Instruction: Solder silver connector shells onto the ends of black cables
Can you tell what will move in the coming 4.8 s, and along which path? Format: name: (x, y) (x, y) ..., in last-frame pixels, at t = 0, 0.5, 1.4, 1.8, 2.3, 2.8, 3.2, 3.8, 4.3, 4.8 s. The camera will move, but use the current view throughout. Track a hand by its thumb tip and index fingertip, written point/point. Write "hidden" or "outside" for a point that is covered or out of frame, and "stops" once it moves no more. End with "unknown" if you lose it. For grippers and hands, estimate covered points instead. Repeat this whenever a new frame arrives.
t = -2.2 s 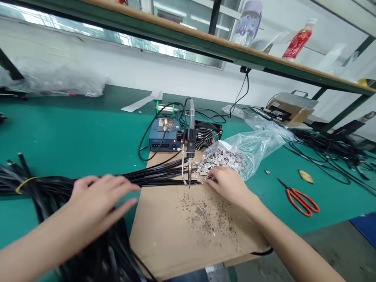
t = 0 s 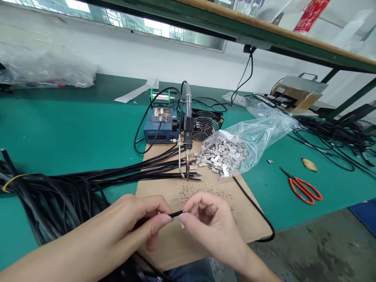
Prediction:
black cable: (175, 214) (170, 211) (169, 215) (174, 211) (165, 181) (167, 186) stops
silver connector shell: (182, 225) (193, 215) (172, 226) (200, 217) (190, 181) (191, 180) (190, 184) (190, 180) stops
left hand: (168, 219)/(156, 243) (171, 213)/(161, 232) (167, 228)/(160, 250) (172, 213)/(156, 229) (181, 181)/(175, 190) (183, 182)/(180, 194) (183, 181)/(180, 192) (182, 184)/(180, 194) stops
right hand: (175, 220)/(180, 218) (188, 206)/(196, 216) (170, 213)/(181, 219) (192, 218)/(197, 214) (188, 187)/(190, 180) (187, 185)/(190, 179) (188, 189)/(192, 185) (186, 186)/(189, 180) (188, 182)/(190, 179) (189, 180)/(191, 179)

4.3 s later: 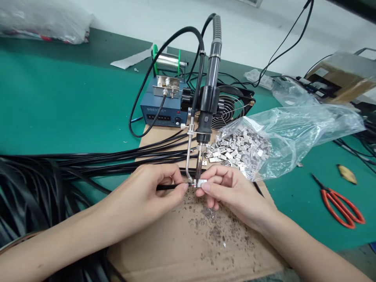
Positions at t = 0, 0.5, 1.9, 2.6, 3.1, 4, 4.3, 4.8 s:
right hand: (196, 188)/(200, 183) (198, 186)/(201, 184) (197, 189)/(202, 186) (195, 197)/(201, 187) (194, 196)/(202, 188) (197, 191)/(202, 188) (199, 192)/(202, 187) (196, 190)/(202, 186)

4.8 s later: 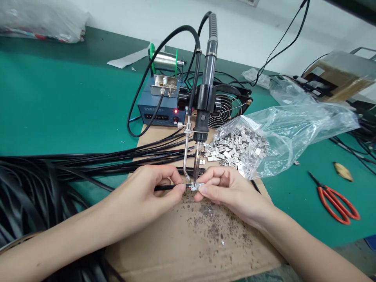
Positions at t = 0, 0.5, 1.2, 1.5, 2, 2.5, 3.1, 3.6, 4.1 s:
right hand: (194, 189)/(200, 184) (192, 188)/(198, 186) (193, 191)/(197, 188) (196, 192)/(199, 189) (185, 202)/(197, 189) (192, 192)/(196, 187) (196, 192)/(198, 189) (193, 192)/(197, 189) (193, 196)/(198, 187)

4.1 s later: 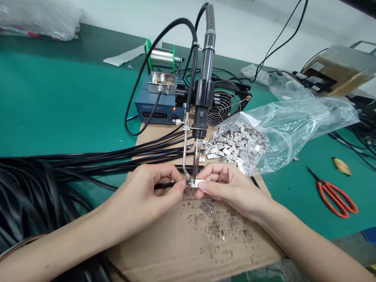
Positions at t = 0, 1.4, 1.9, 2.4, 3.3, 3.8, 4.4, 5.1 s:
black cable: (164, 186) (163, 201) hidden hidden hidden hidden hidden hidden
silver connector shell: (197, 183) (199, 201) hidden hidden hidden hidden hidden hidden
black cable: hidden hidden hidden hidden (109, 160) (135, 180) (182, 217) (180, 202)
silver connector shell: hidden hidden hidden hidden (240, 181) (277, 209) (238, 224) (213, 206)
left hand: (187, 185)/(184, 196) (185, 198)/(180, 218) unknown
right hand: (193, 194)/(197, 184) (199, 219)/(202, 203) (232, 159)/(225, 160) (200, 158)/(198, 165) (239, 183)/(236, 189) (271, 212)/(270, 213) (237, 225)/(233, 229) (213, 210)/(206, 205)

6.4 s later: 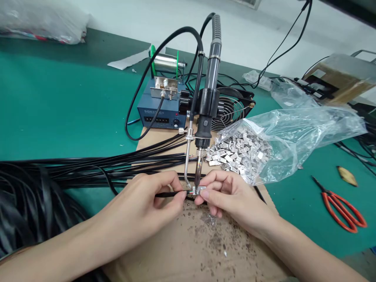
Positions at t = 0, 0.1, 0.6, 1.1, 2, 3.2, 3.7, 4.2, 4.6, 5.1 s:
right hand: (193, 197)/(199, 190) (194, 194)/(200, 189) (197, 191)/(201, 189) (199, 191)/(203, 188) (194, 191)/(200, 188) (199, 195)/(201, 192) (195, 194)/(199, 192) (196, 196)/(201, 193) stops

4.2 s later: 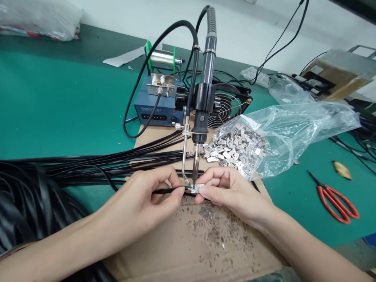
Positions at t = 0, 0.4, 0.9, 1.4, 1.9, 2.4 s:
right hand: (194, 191)/(198, 188) (196, 190)/(198, 187) (196, 190)/(199, 188) (192, 192)/(197, 188) (190, 200)/(196, 189) (195, 199)/(198, 192)

